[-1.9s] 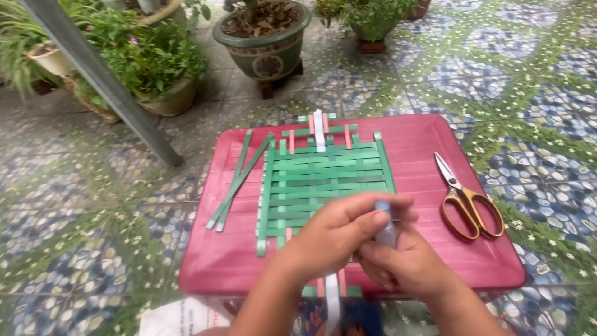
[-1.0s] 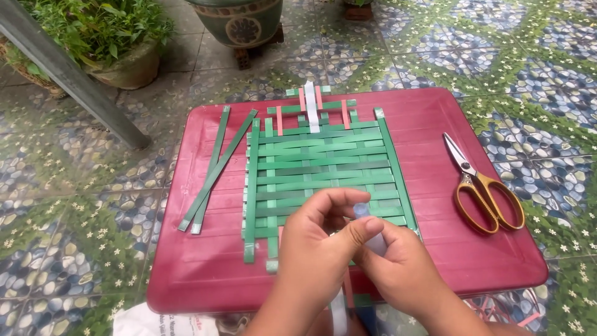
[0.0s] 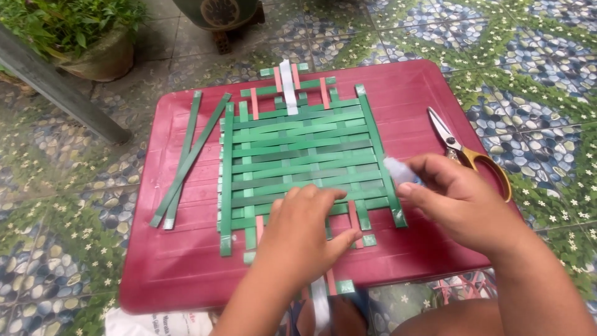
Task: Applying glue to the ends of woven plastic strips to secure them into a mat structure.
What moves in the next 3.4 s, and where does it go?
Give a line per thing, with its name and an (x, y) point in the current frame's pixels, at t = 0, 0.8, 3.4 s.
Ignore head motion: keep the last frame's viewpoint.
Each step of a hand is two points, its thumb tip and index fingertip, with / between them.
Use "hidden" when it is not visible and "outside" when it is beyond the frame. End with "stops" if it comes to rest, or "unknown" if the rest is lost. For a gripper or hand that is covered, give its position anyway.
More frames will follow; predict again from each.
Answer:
clear glue bottle with blue label: (405, 175) (404, 191) (407, 208)
left hand: (360, 235)/(341, 195) (359, 233)/(352, 205) unknown
right hand: (401, 191)/(394, 178) (394, 203)/(391, 186) (391, 223)/(386, 205)

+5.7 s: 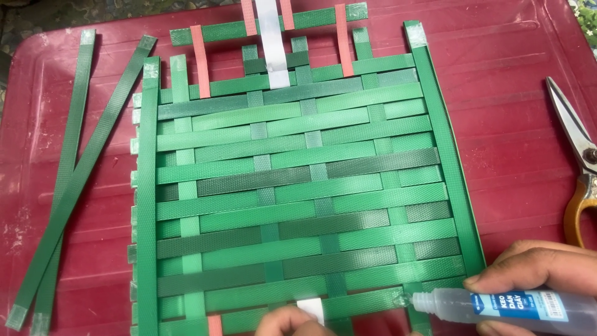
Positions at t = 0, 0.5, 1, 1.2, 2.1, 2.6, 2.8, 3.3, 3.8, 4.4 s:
clear glue bottle with blue label: (508, 307) (512, 305) (533, 292) (540, 273) (408, 330) (392, 320) outside outside outside (110, 329)
small translucent blue bottle cap: hidden hidden hidden hidden outside outside outside outside outside (31, 268)
right hand: (475, 323)/(464, 288) (479, 323)/(468, 285) (511, 320)/(500, 284) (556, 321)/(527, 277) outside outside outside unknown

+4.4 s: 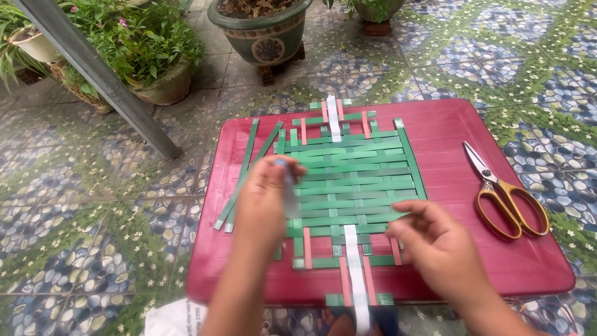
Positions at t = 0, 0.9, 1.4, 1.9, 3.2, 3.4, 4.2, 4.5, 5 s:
clear glue bottle with blue label: (290, 196) (249, 192) stops
small translucent blue bottle cap: (282, 166) (239, 172) stops
left hand: (279, 164)/(297, 167) (231, 166)/(245, 166) (224, 170)/(227, 157) (384, 247)/(378, 229) (400, 260)/(391, 231) (399, 260)/(389, 236) (396, 260)/(381, 237) stops
right hand: (395, 229)/(393, 210) (429, 210)/(422, 198) (432, 215)/(419, 204) (414, 236)/(395, 227) (424, 237)/(407, 225) (424, 239)/(406, 227) (416, 244)/(396, 223) (412, 248)/(395, 223) (406, 252)/(394, 222)

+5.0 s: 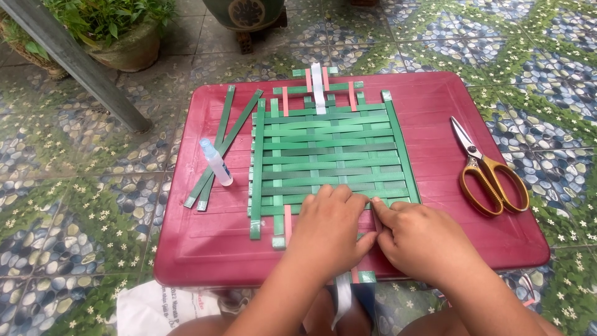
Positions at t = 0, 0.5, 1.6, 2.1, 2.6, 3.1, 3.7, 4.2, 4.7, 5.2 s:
right hand: (387, 229)/(375, 199) (385, 229)/(375, 200) (386, 227)/(374, 206) (383, 227)/(373, 202) (385, 217)/(374, 194) (389, 217)/(376, 200) (383, 218)/(374, 212) (381, 219)/(376, 213) (388, 216)/(376, 197) (383, 215)/(378, 214)

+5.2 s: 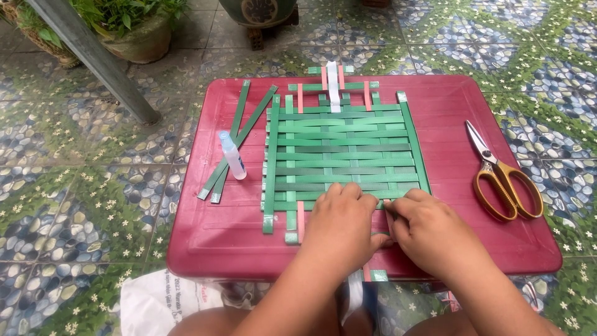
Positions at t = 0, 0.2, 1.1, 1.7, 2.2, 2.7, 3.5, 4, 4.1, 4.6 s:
right hand: (397, 215)/(391, 214) (399, 216)/(390, 210) (404, 217)/(390, 203) (396, 219)/(400, 226) (402, 223)/(388, 205) (398, 226)/(386, 202) (398, 227)/(386, 205) (398, 230)/(385, 207) (401, 230)/(387, 204) (411, 226)/(391, 204)

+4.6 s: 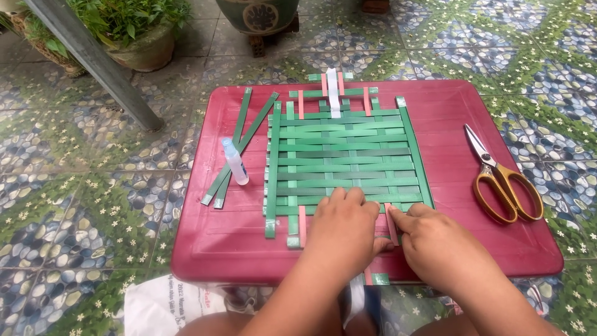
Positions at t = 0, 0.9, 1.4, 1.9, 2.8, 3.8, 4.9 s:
left hand: (392, 245)/(371, 217) (391, 244)/(372, 215) (384, 234)/(371, 215) (383, 235)/(371, 216) (383, 234)/(372, 216) (383, 237)/(371, 213) (390, 241)/(385, 202)
right hand: (410, 230)/(390, 208) (408, 227)/(389, 210) (404, 227)/(389, 205) (403, 227)/(389, 206) (400, 229)/(388, 215) (412, 219)/(394, 195) (403, 221)/(397, 200)

